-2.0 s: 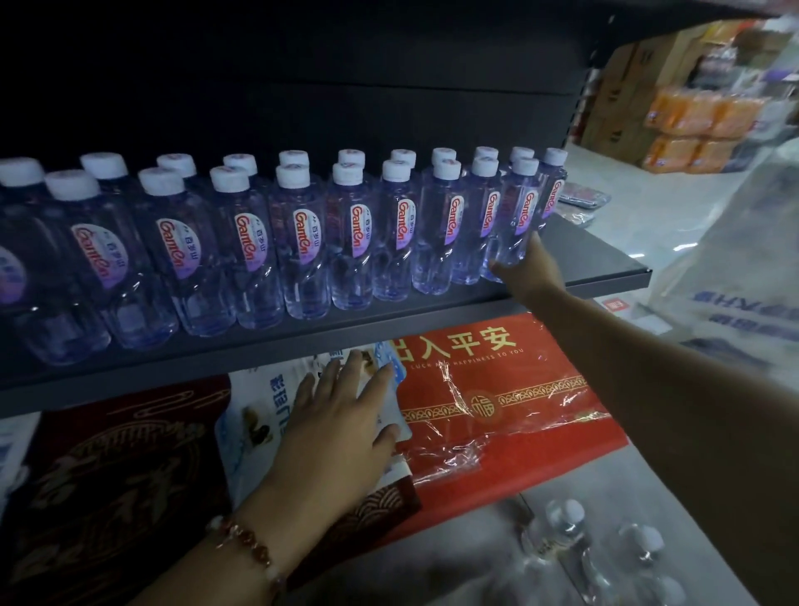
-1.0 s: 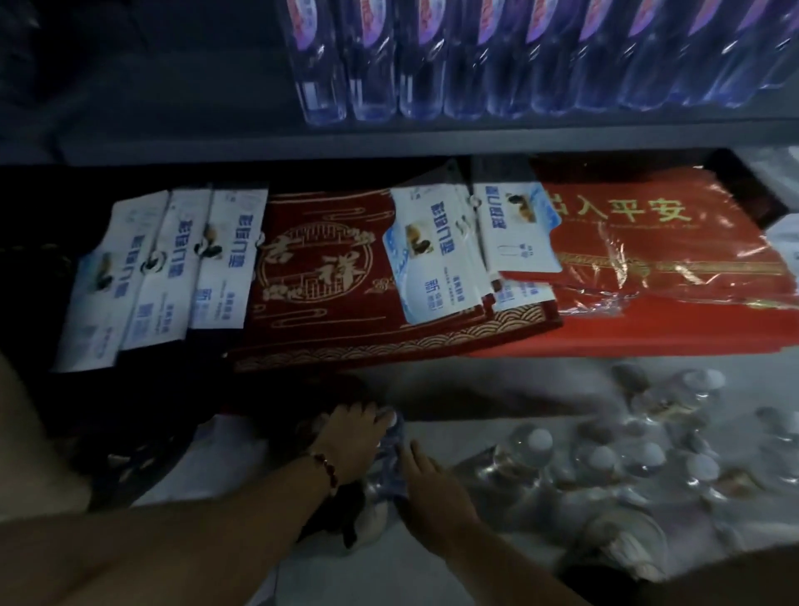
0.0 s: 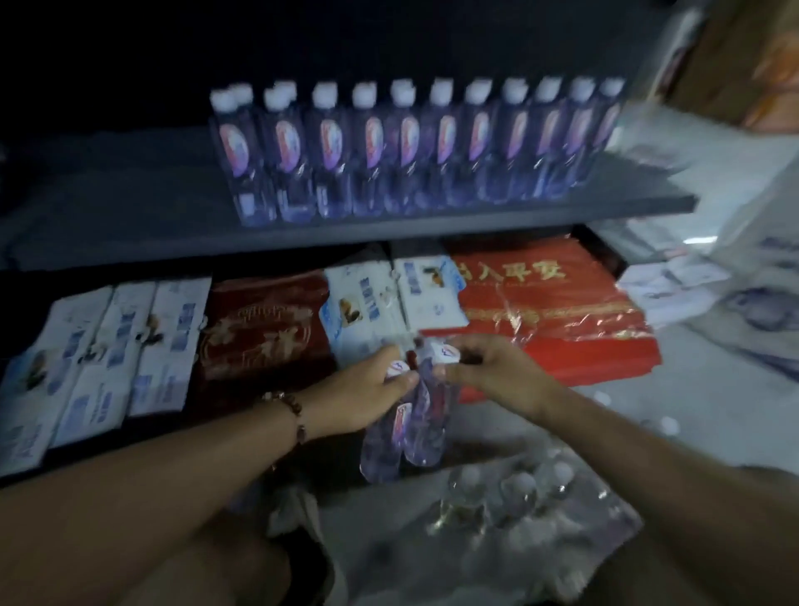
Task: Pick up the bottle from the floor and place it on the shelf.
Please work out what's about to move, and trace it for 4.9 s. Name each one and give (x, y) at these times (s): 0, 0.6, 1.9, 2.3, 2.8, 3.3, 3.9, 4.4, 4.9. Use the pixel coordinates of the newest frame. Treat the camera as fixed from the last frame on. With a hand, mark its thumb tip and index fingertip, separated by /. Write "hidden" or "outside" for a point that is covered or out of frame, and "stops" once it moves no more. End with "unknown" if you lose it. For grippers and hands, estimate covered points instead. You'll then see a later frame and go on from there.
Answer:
purple Ganten water bottle: (432, 406) (584, 352) (577, 268) (594, 226) (626, 157) (591, 155) (583, 157) stops
purple Ganten water bottle: (388, 422) (541, 359) (521, 256) (517, 229) (531, 212) (514, 215) (516, 232) (585, 255) (654, 179)
left hand: (414, 369)/(408, 374) (590, 309)/(583, 314) (549, 279)/(515, 250) (539, 263)/(518, 223) (555, 249)/(532, 202) (536, 250)/(511, 204) (539, 260)/(516, 227) (600, 279)/(580, 231) (577, 270)/(571, 212)
right hand: (436, 375)/(431, 367) (598, 257)/(569, 288) (564, 275)/(522, 283) (571, 249)/(560, 253) (589, 190)/(611, 173) (566, 185)/(586, 170) (532, 271)/(529, 239) (564, 304)/(568, 285) (617, 216)/(626, 207)

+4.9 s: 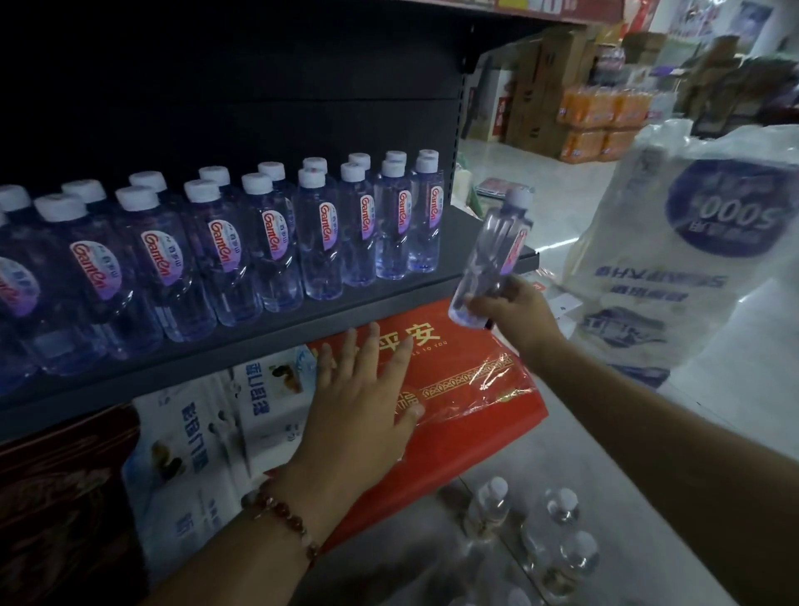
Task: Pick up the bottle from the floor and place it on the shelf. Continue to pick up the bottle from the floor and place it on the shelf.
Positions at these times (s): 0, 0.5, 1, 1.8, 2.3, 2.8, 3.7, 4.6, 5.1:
purple Ganten water bottle: (493, 259) (463, 206) (457, 219) stops
clear honeysuckle water bottle: hidden hidden outside outside outside (463, 576) outside (219, 575) (246, 513)
left hand: (427, 393)/(406, 318) (406, 383)/(388, 319) (442, 445)/(438, 380) outside/(474, 598) outside/(474, 604) (483, 507)/(468, 490) (337, 565)/(347, 495) (166, 380)/(213, 398) (252, 404)/(240, 395)
right hand: (465, 303)/(474, 287) (444, 245)/(459, 228) (470, 380)/(485, 323) outside/(515, 591) (504, 602)/(522, 581) (506, 514)/(517, 484) (305, 491)/(311, 467) (342, 512)/(283, 515) (372, 463)/(276, 513)

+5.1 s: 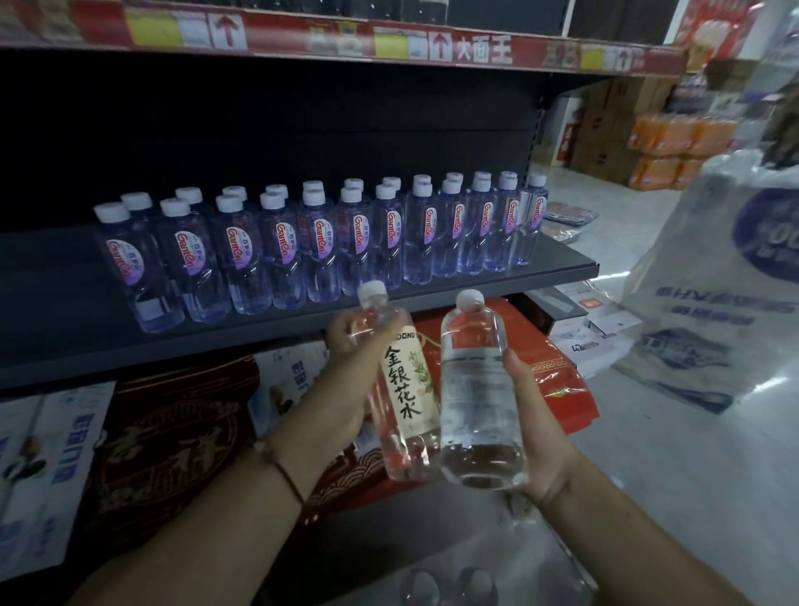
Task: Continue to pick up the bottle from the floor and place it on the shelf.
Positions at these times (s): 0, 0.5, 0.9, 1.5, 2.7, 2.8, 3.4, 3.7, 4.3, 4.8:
clear honeysuckle water bottle: (478, 392) (445, 340) (301, 17) outside outside stops
clear honeysuckle water bottle: (397, 385) (344, 321) outside outside outside outside outside outside outside outside
left hand: (410, 316)/(385, 324) (379, 323)/(345, 293) (96, 26)/outside outside outside outside (17, 27)/(20, 11) (26, 34)/outside (293, 298)/(279, 233) (412, 566)/(409, 507)
right hand: (488, 346)/(425, 375) (448, 310)/(412, 336) outside/(257, 42) outside outside outside outside outside (318, 310)/(334, 239) (457, 599)/(467, 532)

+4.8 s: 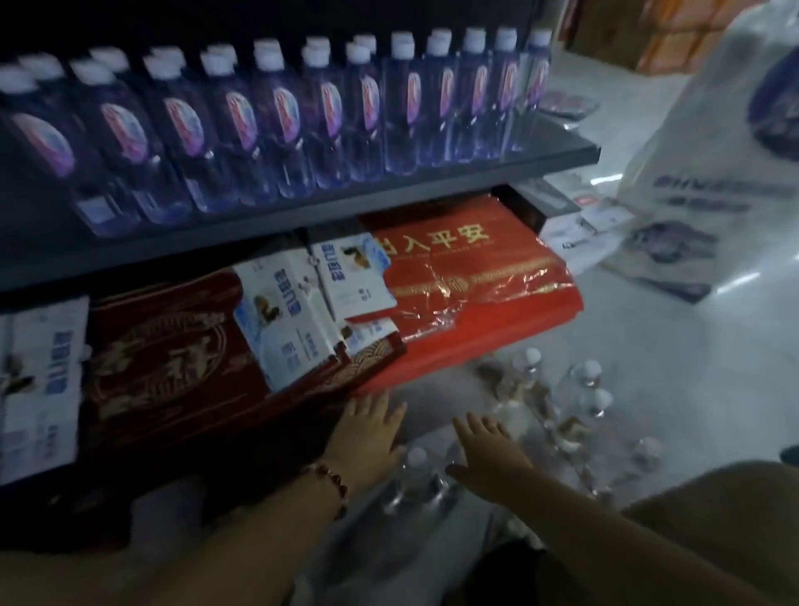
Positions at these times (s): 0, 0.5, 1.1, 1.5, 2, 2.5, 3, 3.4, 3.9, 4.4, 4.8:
clear honeysuckle water bottle: (447, 477) (456, 458) (431, 407) (377, 336) (392, 319) (368, 266) (363, 305) (365, 256) (278, 179) outside outside
clear honeysuckle water bottle: (409, 481) (428, 463) (375, 411) (293, 379) (320, 386) (308, 344) (284, 319) (252, 227) (37, 80) outside outside
left hand: (406, 440)/(401, 393) (428, 466)/(422, 450) (403, 376)/(385, 363) (364, 255)/(347, 261) (398, 298)/(393, 298) (333, 210)/(346, 230) (248, 178)/(265, 217) (250, 141)/(211, 108) (154, 145)/(70, 79) outside outside
right hand: (447, 463)/(456, 410) (459, 458)/(466, 444) (434, 380)/(436, 367) (372, 253)/(357, 252) (374, 242)/(372, 252) (367, 280)/(358, 286) (353, 288)/(323, 316) (380, 234)/(332, 266) (261, 192)/(265, 215) outside outside

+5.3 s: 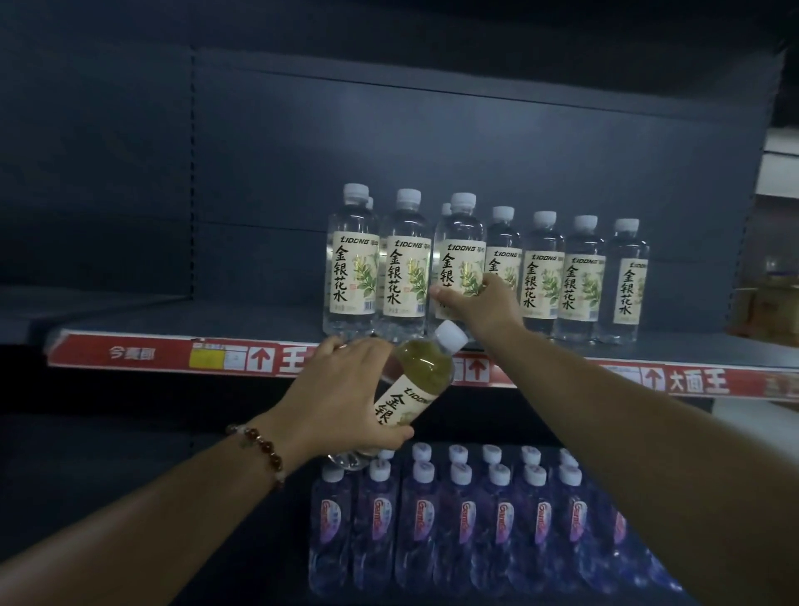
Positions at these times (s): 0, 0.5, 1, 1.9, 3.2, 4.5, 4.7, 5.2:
clear honeysuckle water bottle: (399, 394) (422, 364) (549, 330) (509, 274) stops
left hand: (419, 428)/(396, 343) (461, 386)/(420, 342) (527, 373)/(492, 328) (445, 407)/(443, 375) outside outside outside outside
right hand: (428, 284)/(475, 275) (446, 466)/(457, 364) (531, 395)/(542, 361) (479, 314)/(528, 291) outside outside outside outside

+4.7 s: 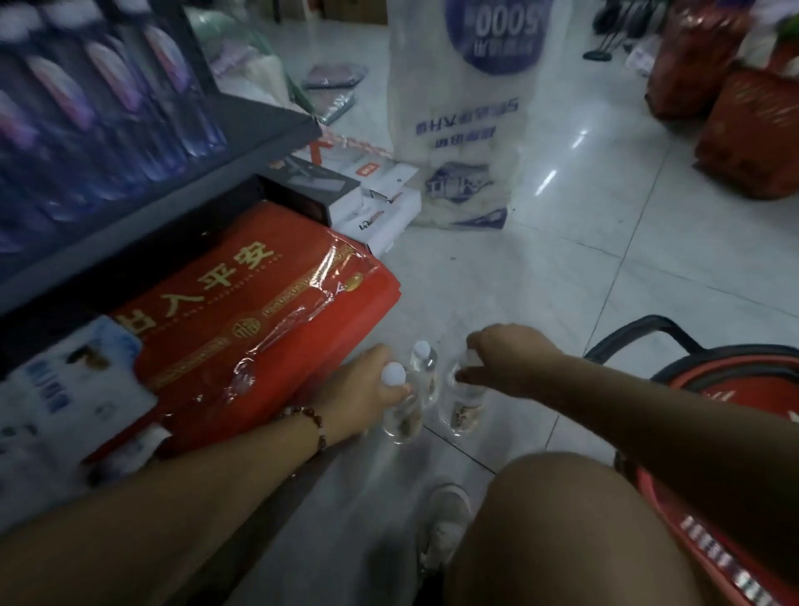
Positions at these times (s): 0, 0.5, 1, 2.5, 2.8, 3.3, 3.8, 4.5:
clear honeysuckle water bottle: (466, 394) (111, 455) outside hidden hidden hidden hidden hidden
clear honeysuckle water bottle: (399, 405) (129, 525) outside outside hidden hidden hidden hidden
left hand: (413, 385)/(388, 377) (149, 385)/(102, 413) outside outside unknown
right hand: (452, 369)/(471, 351) (131, 331)/(218, 329) outside outside unknown

